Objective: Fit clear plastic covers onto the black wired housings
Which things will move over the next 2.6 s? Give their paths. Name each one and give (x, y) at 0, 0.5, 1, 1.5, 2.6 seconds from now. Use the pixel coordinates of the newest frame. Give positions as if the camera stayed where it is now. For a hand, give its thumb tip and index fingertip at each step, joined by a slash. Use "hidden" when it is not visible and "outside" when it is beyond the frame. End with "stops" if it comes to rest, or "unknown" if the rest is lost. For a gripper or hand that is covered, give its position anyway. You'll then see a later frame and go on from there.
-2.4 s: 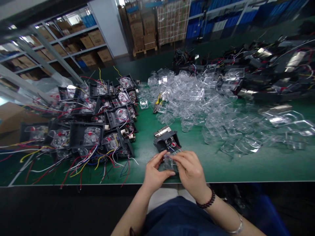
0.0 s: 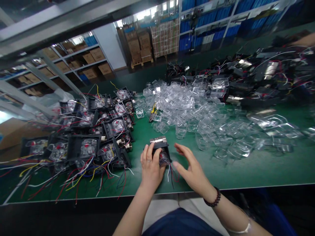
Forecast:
left hand: (163, 160)/(160, 149) (155, 159)/(142, 146) (156, 164)/(147, 149) (158, 167)/(148, 150) (158, 163)/(150, 151)
right hand: (176, 163)/(173, 150) (161, 159)/(163, 148) (161, 161)/(164, 153) (162, 161)/(165, 153) (164, 162)/(165, 151)

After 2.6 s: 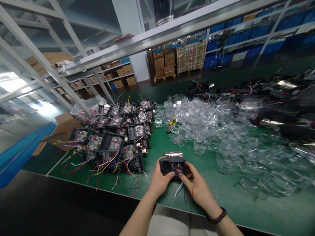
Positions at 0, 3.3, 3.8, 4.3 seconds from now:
black wired housing: (173, 166) (134, 107) (134, 104) hidden
left hand: (173, 172)/(166, 159) (139, 104)/(138, 102) (142, 99)/(141, 95) (146, 107)/(150, 106)

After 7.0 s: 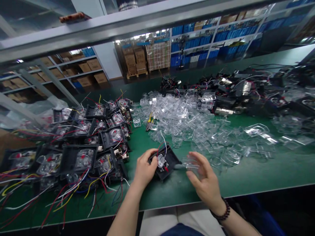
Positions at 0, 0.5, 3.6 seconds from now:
black wired housing: (165, 163) (158, 155) (159, 166)
clear plastic cover: (187, 165) (188, 161) (193, 168)
left hand: (155, 157)/(159, 150) (153, 166)/(158, 153) (149, 199)/(152, 205)
right hand: (185, 168)/(188, 152) (187, 167)/(184, 160) (158, 199)/(152, 199)

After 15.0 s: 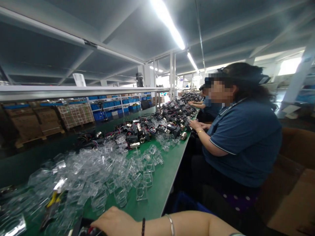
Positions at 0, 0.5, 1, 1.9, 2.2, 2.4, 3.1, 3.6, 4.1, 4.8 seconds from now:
black wired housing: (89, 229) (91, 231) outside outside outside outside outside stops
right hand: outside/(88, 231) outside/(94, 222) outside outside outside outside outside outside outside outside

